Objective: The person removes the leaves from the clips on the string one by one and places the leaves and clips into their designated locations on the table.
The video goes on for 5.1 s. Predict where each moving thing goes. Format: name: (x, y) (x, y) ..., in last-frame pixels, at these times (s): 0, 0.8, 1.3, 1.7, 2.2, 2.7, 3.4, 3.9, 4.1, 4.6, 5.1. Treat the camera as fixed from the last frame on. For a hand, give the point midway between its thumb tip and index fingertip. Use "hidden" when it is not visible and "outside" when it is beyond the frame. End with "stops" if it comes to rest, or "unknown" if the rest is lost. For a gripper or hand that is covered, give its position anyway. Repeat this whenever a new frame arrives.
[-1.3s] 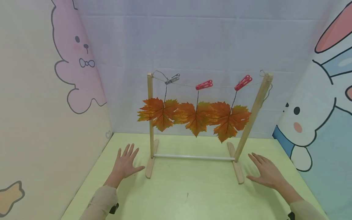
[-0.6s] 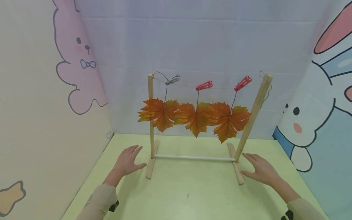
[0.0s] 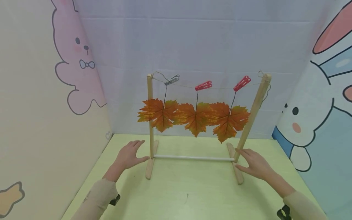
left hand: (145, 150) (148, 139) (148, 131) (146, 121) (150, 109) (155, 100) (161, 95) (162, 93) (163, 94) stops
right hand: (235, 158) (231, 147) (227, 140) (226, 135) (222, 127) (215, 119) (208, 112) (200, 109) (195, 105) (190, 99) (187, 91)

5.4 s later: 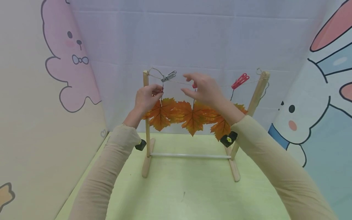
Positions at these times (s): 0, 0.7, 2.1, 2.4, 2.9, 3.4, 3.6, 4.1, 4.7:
orange maple leaf: (160, 113) (159, 113) (160, 112) (160, 113) (159, 116) (156, 120) (155, 124) (152, 129) (146, 139)
gray clothespin: (169, 76) (169, 76) (168, 78) (171, 76) (172, 74) (174, 80) (176, 87) (187, 102) (199, 119)
left hand: (162, 92) (162, 92) (163, 91) (163, 93) (162, 95) (159, 99) (158, 102) (155, 108) (149, 117)
right hand: (181, 83) (176, 76) (172, 75) (175, 74) (177, 73) (178, 79) (181, 86) (192, 103) (203, 118)

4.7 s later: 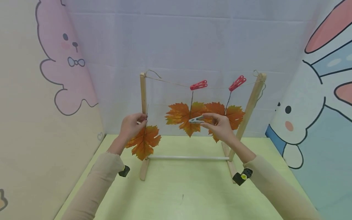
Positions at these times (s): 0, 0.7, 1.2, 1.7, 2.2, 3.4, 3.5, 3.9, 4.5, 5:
orange maple leaf: (144, 141) (140, 148) (136, 155) (131, 163) (130, 170) (131, 184) (131, 185) (133, 187) stops
gray clothespin: (196, 120) (205, 129) (207, 136) (210, 142) (213, 150) (216, 161) (216, 162) (217, 165) (220, 168) (221, 169)
left hand: (146, 120) (143, 128) (141, 134) (141, 142) (142, 151) (145, 166) (145, 166) (145, 168) (145, 171) (145, 173)
right hand: (201, 120) (209, 129) (211, 135) (214, 142) (217, 150) (219, 162) (219, 163) (220, 165) (223, 168) (224, 169)

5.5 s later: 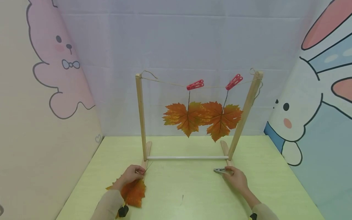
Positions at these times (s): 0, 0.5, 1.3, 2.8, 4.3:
orange maple leaf: (130, 191) (130, 190) (127, 194) (123, 198) (123, 198)
left hand: (143, 175) (143, 175) (143, 180) (139, 157) (150, 127)
right hand: (224, 171) (223, 172) (223, 173) (227, 158) (225, 124)

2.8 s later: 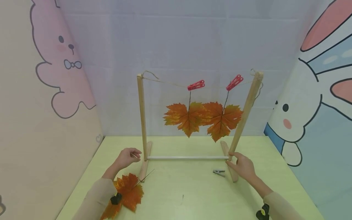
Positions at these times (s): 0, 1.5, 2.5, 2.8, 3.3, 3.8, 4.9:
left hand: (140, 157) (151, 127) (167, 113) (170, 109) (176, 100) (183, 98) (190, 102)
right hand: (227, 158) (225, 124) (213, 99) (211, 94) (205, 89) (202, 83) (199, 84)

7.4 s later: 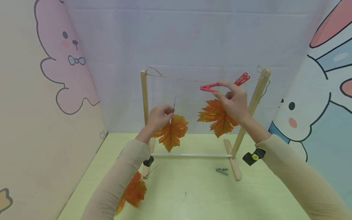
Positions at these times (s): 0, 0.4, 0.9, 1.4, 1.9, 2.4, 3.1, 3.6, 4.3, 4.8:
orange maple leaf: (171, 130) (167, 134) (162, 143) (158, 149) (154, 158) (151, 168) (152, 180) (151, 186) (152, 193) (154, 195)
red clothespin: (209, 88) (212, 101) (214, 121) (217, 134) (221, 142) (219, 148) (219, 153) (219, 157) (219, 168) (219, 173)
left hand: (173, 113) (170, 117) (166, 124) (162, 129) (161, 138) (159, 146) (160, 158) (159, 164) (161, 172) (162, 174)
right hand: (214, 88) (215, 102) (220, 122) (221, 135) (224, 143) (223, 148) (222, 153) (222, 158) (221, 168) (222, 172)

